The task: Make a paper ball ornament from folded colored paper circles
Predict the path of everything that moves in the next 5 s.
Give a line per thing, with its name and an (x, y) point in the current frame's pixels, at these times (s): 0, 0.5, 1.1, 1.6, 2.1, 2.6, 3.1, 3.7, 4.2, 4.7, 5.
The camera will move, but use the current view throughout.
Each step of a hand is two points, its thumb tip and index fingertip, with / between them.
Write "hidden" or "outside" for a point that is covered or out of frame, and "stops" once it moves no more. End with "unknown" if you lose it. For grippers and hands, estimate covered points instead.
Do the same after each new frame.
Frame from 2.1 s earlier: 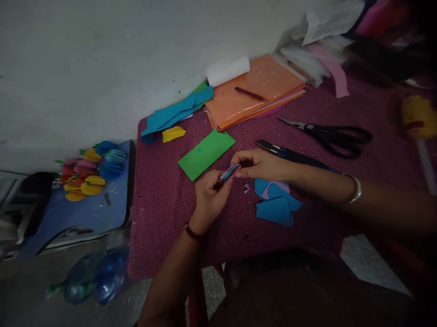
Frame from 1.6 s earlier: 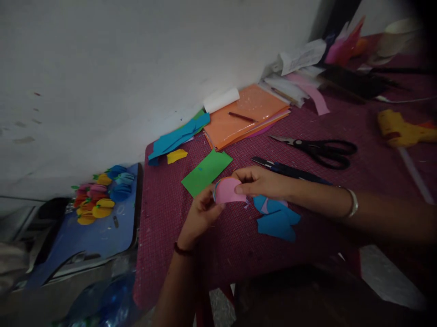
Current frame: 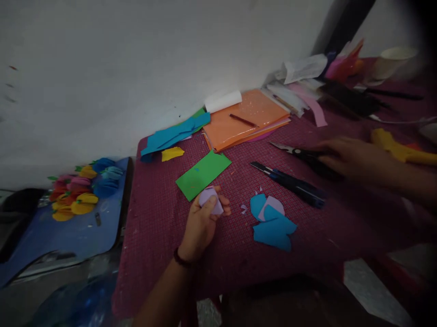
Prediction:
stack of folded colored paper circles: (211, 202) (221, 207) (225, 215) (228, 218) (229, 222) (223, 212) (232, 222) (233, 225) (236, 225) (212, 205) (214, 201)
black-handled scissors: (311, 158) (314, 157) (284, 221) (286, 223) (287, 222) (321, 158) (295, 227) (298, 227) (307, 199) (314, 178) (317, 168)
left hand: (218, 196)/(218, 190) (228, 205)/(234, 196) (233, 217)/(239, 208) (237, 219)/(245, 220) (238, 223)/(245, 217) (231, 210)/(236, 202) (242, 224)/(249, 218) (246, 230)/(253, 229) (250, 230)/(256, 232) (220, 203)/(219, 185) (220, 202)/(214, 182)
right hand: (315, 159)/(309, 153) (317, 160)/(314, 153) (300, 243)/(263, 204) (298, 233)/(266, 211) (301, 230)/(269, 212) (322, 162)/(316, 150) (308, 238)/(273, 213) (313, 229)/(280, 215) unknown

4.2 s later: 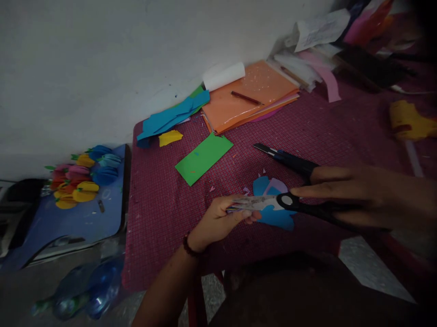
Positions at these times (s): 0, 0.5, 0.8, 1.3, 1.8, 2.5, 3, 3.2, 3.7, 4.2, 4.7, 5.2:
stack of folded colored paper circles: (239, 207) (214, 188) (216, 184) (215, 193) (226, 195) (224, 193) (226, 197) (223, 192) (221, 192) (227, 196) (220, 194) (218, 196)
black-handled scissors: (320, 176) (329, 154) (333, 144) stops
folded blue paper circle: (275, 219) (275, 219) (275, 219) (271, 216) (262, 188) (240, 175) (239, 160) (234, 174) (241, 171) (220, 195) stops
left hand: (254, 212)/(260, 213) (223, 185)/(220, 167) (223, 185)/(215, 165) (222, 185)/(227, 175) (205, 175)/(234, 172) (204, 174)/(231, 170) (207, 175)/(235, 176) (206, 175)/(230, 174) (204, 175)/(228, 173) (216, 176)/(229, 173) (225, 184)/(228, 172) (221, 182)/(228, 175)

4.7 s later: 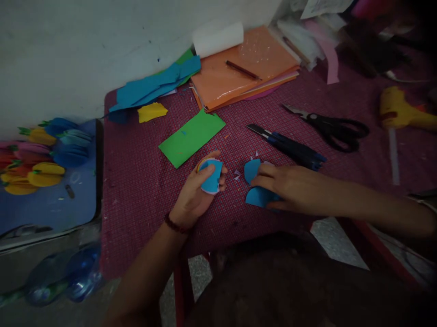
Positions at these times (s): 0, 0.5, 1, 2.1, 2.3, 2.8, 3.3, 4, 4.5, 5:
folded blue paper circle: (212, 175) (211, 180) (209, 177) (210, 190) (210, 180) hidden hidden hidden hidden hidden
folded blue paper circle: (258, 197) (258, 202) (260, 207) (216, 176) (227, 153) (215, 172) (211, 173) hidden hidden hidden
folded blue paper circle: (269, 188) (269, 188) (269, 188) (269, 188) (269, 188) (265, 187) (262, 186) (218, 178) (212, 175) (215, 176)
folded lilac paper circle: (264, 174) (264, 174) (264, 174) (264, 174) (264, 174) hidden hidden hidden (263, 179) (268, 159)
left hand: (216, 165)/(219, 153) (212, 163)/(219, 156) (185, 153)/(219, 153) (217, 163)/(224, 163) (200, 157)/(220, 161) (204, 154)/(223, 159) (221, 169)/(221, 156) (200, 154)/(221, 160) (217, 164)/(221, 158) (211, 161)/(224, 159)
right hand: (266, 201)/(257, 191) (264, 201)/(253, 192) (266, 203)/(259, 199) (232, 163)/(227, 163) (236, 150)/(239, 150) (223, 185)/(218, 178) (267, 184)/(261, 179) (223, 176)/(218, 170) (271, 176)/(259, 173) (267, 167)/(262, 165)

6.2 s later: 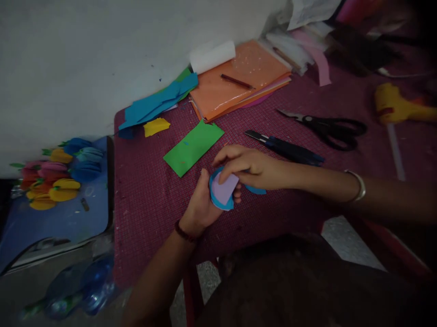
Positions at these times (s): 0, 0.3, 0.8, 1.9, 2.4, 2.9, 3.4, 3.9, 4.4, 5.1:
stack of folded colored paper circles: (222, 191) (220, 189) (219, 187) (215, 185) (217, 189) (217, 189) (221, 190) (223, 188) (218, 176) (221, 173)
folded lilac paper circle: (225, 188) (223, 186) (221, 183) (225, 176) hidden hidden hidden hidden hidden hidden
folded blue paper circle: (256, 190) (256, 190) (251, 185) (212, 178) (216, 183) (216, 186) (221, 193) hidden hidden hidden
folded pink paper circle: (272, 179) (272, 179) hidden (260, 177) (232, 176) (224, 172) (224, 170) (227, 179) hidden hidden
left hand: (210, 165)/(235, 178) (227, 180)/(229, 167) (224, 174)/(226, 165) (224, 183)/(220, 165) (202, 165)/(229, 173) (204, 167)/(231, 171) (220, 169)/(232, 173) (234, 191)/(224, 163) (222, 180)/(218, 166) (219, 177)/(220, 175)
right hand: (230, 174)/(219, 185) (254, 166)/(238, 167) (258, 182)/(248, 186) (265, 179)/(265, 177) (238, 171)/(231, 167) (233, 174)/(223, 158) (231, 168)/(225, 152) (232, 174)/(223, 163) (226, 173)/(227, 174) (234, 169)/(228, 165)

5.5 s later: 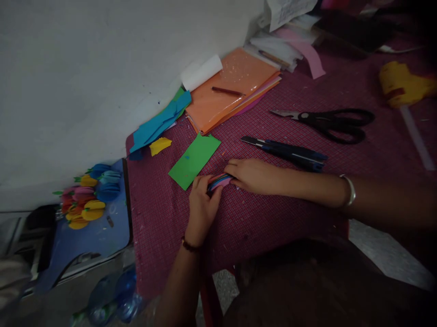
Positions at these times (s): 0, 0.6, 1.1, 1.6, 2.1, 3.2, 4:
stack of folded colored paper circles: (220, 182) (223, 181) (221, 182) (221, 181) (211, 190) (215, 185) (216, 184)
left hand: (220, 186)/(218, 180) (222, 187)/(220, 180) (221, 186)/(219, 180) (220, 185)/(216, 177) (207, 201)/(209, 171) (220, 189)/(216, 187) (217, 190)/(213, 190)
right hand: (233, 179)/(231, 178) (225, 151)/(219, 154) (220, 155)/(214, 161) (227, 180)/(224, 180) (219, 199)/(220, 198) (223, 188)/(222, 186) (217, 190)/(220, 183)

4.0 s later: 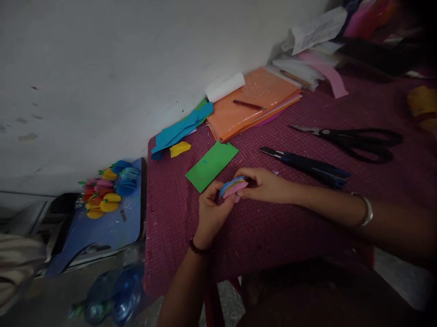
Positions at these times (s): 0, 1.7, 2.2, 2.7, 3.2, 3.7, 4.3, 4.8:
stack of folded colored paper circles: (234, 188) (203, 229) (241, 229) (245, 208) (244, 206) (244, 205) (244, 206) (232, 222)
black-handled scissors: (345, 140) hidden (393, 271) (344, 214) (309, 190) (311, 195) stops
left hand: (234, 194)/(230, 194) (195, 231)/(203, 221) (248, 228)/(243, 222) (252, 213)/(243, 217) (253, 209)/(247, 212) (240, 213)/(236, 211) (239, 213)/(238, 211) (239, 226)/(231, 223)

